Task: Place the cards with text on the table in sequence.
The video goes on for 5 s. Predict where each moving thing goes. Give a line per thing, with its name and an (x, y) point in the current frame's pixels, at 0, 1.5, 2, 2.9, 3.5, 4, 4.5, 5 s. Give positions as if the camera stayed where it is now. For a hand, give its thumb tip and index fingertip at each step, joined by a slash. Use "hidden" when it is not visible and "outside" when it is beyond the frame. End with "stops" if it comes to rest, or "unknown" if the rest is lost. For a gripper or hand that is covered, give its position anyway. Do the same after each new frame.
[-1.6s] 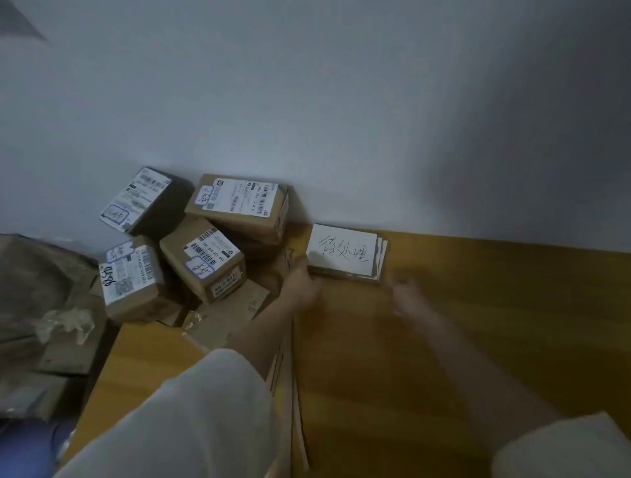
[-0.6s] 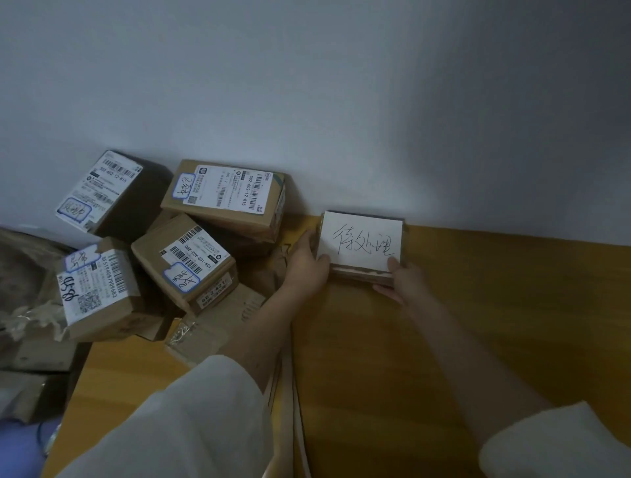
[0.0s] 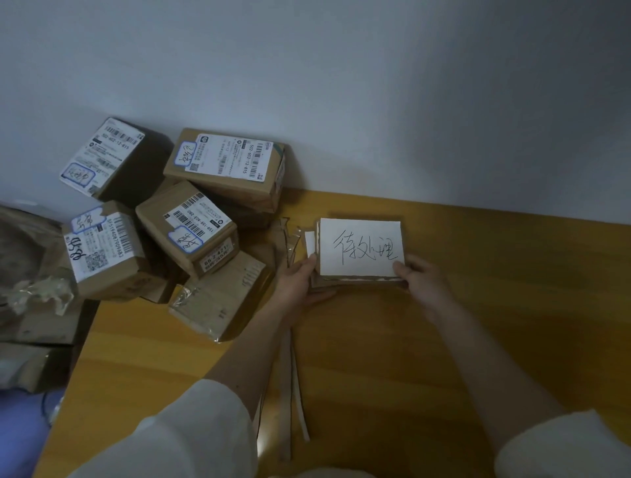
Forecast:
white card marked 待处理: (362, 248) (340, 215) stops
white card marked 处理中: hidden (354, 295) (339, 295) (405, 286) (466, 246) (461, 248) (440, 230) (440, 230)
left hand: (317, 256)/(324, 259) (316, 288)/(320, 288) (299, 292)/(303, 291) (357, 296)/(356, 294) (388, 300)/(386, 298) (394, 300)/(394, 299) (386, 296)/(384, 294) (386, 294)/(385, 292)
right hand: (394, 265)/(390, 258) (325, 233)/(334, 227) (332, 232)/(346, 223) (442, 300)/(453, 291) (514, 267)/(511, 257) (472, 258)/(462, 258) (448, 239)/(444, 235) (454, 231)/(443, 231)

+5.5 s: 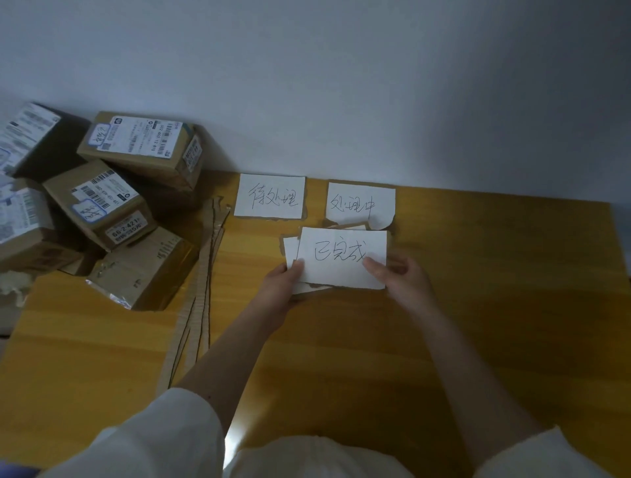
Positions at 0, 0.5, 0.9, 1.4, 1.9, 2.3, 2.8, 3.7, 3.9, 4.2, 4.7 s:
white card marked 已完成: (342, 258) (385, 273) (462, 262) (470, 260) (467, 246) (460, 218) (459, 210) stops
white card marked 异常件: hidden (331, 278) (380, 301) (406, 302) (408, 287) (404, 278) (403, 272) (439, 261) (475, 269) (558, 274) (575, 285)
left hand: (302, 263)/(307, 263) (333, 281)/(341, 283) (347, 302)/(353, 298) (370, 299)/(378, 303) (374, 287)/(381, 289) (372, 280)/(379, 282) (371, 274)/(378, 275) (411, 272)/(412, 267) (438, 279)/(432, 275) (447, 297)/(434, 268) (458, 310)/(454, 272)
right hand: (365, 258)/(384, 253) (409, 297)/(420, 299) (494, 288)/(499, 291) (508, 275)/(532, 269) (464, 265)/(457, 258) (453, 238)/(447, 233) (449, 230)/(445, 226) (470, 277)/(468, 276) (500, 288)/(499, 283) (586, 298)/(605, 302) (568, 297)/(590, 283)

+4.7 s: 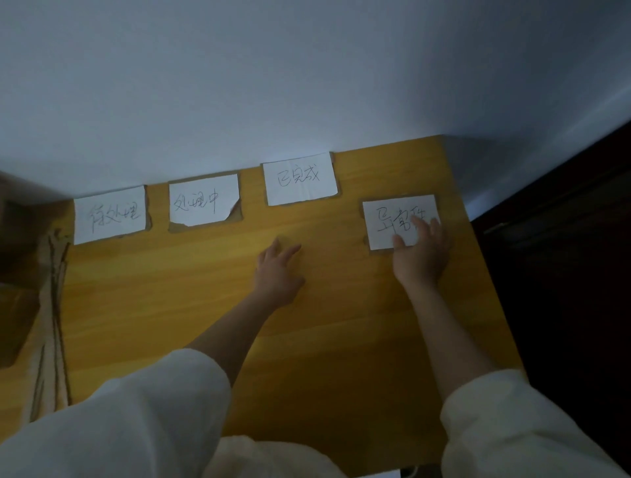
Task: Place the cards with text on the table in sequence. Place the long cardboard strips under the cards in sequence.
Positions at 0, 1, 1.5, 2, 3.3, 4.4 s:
white card marked 异常件: (402, 222) (395, 169) (393, 162) (387, 161) hidden (271, 210)
long cardboard strip: (47, 346) (47, 346) (47, 346) (47, 346) (47, 346) (42, 357)
left hand: (303, 277)/(297, 241) (291, 276)/(289, 233) (290, 276)/(288, 233) (280, 277)/(284, 238) (15, 416)/(2, 394) (21, 422)/(25, 390)
right hand: (397, 235)/(415, 216) (382, 193)/(391, 177) (381, 188)/(390, 172) (368, 181)/(385, 163) (52, 392)/(70, 375) (23, 373)/(40, 357)

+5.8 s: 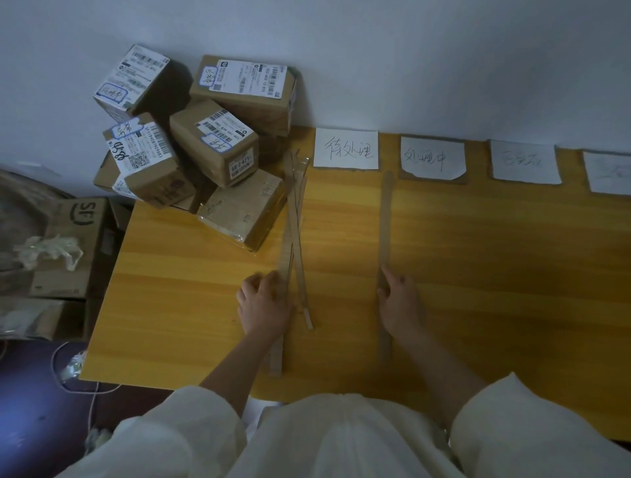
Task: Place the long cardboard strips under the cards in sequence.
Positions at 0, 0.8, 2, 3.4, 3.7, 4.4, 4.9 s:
narrow long cardboard strip: (297, 244) (297, 244) (293, 253) (321, 276) (365, 272) (489, 286) (484, 287)
left hand: (294, 298)/(271, 270) (274, 290)/(276, 262) (276, 292)/(280, 264) (271, 292)/(275, 260) (299, 293)/(307, 265) (395, 306)/(395, 271) (421, 322)/(425, 279)
right hand: (381, 285)/(385, 264) (322, 262)/(320, 252) (296, 254)/(297, 246) (322, 268)/(320, 269) (366, 264)/(365, 258) (488, 279)/(485, 275) (485, 293)/(483, 271)

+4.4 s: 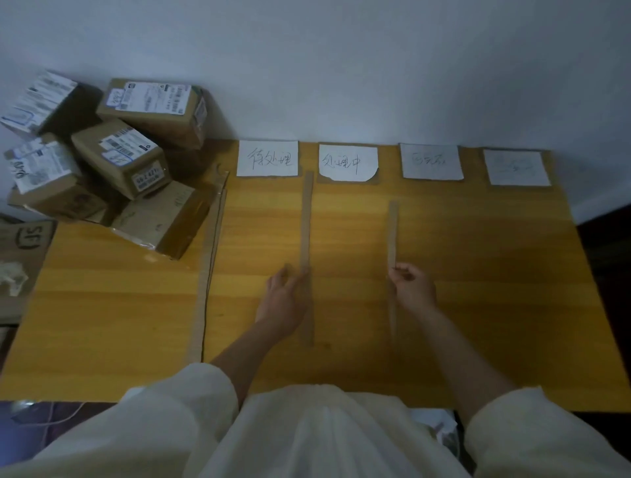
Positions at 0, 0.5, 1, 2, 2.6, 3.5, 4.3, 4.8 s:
narrow long cardboard strip: (392, 276) (394, 277) (393, 261) stops
long cardboard strip: (205, 264) (205, 264) (205, 264) (205, 264) (206, 278) (206, 278) (287, 254) (418, 252)
left hand: (306, 301)/(306, 268) (335, 314)/(338, 274) (336, 314)/(340, 273) (184, 305)/(182, 285) (186, 315)/(187, 294) (189, 317)/(185, 294) (201, 310)/(199, 282) (293, 298)/(286, 267)
right hand: (390, 269)/(391, 267) (394, 283)/(394, 263) (391, 264)/(390, 245) (232, 278)/(238, 278) (191, 287)/(212, 285) (198, 290)/(204, 289) (280, 254)/(282, 250) (420, 252)/(422, 246)

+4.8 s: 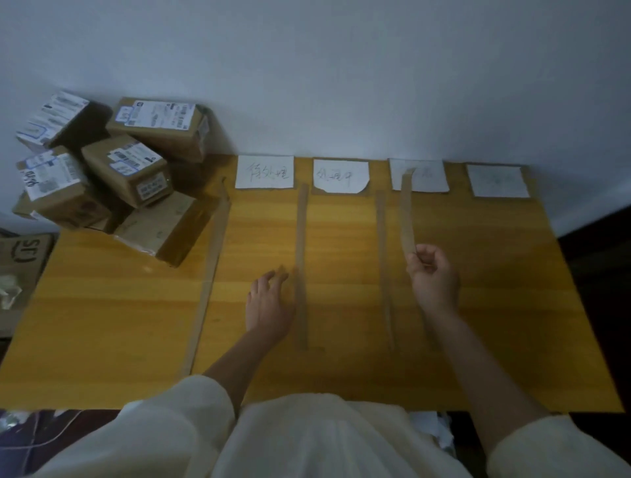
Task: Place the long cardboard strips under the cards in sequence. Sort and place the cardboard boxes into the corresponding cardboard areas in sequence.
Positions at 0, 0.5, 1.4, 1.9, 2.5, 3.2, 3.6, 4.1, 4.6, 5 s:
long cardboard strip: (410, 256) (481, 283) (473, 278) (473, 272) (474, 261) stops
small cardboard box with barcode label and blue-edged sticker: (127, 171) (127, 171) (127, 171) (127, 171) (127, 171) (127, 171) (127, 171) (136, 168) (109, 142) (177, 170)
left hand: (291, 302)/(285, 272) (412, 319)/(415, 291) (430, 337)/(432, 307) (431, 338)/(431, 307) (399, 299)/(398, 292) (223, 274)/(216, 265) (87, 225)/(70, 206) (82, 208)/(69, 185) (62, 171)/(65, 152) (91, 161)/(125, 157)
right hand: (412, 255)/(413, 250) (484, 290)/(488, 289) (487, 305)/(483, 292) (486, 299)/(482, 286) (458, 271)/(470, 285) (265, 256)/(277, 261) (143, 206)/(181, 184) (102, 177)/(156, 148) (69, 159)/(131, 143) (158, 174)/(178, 184)

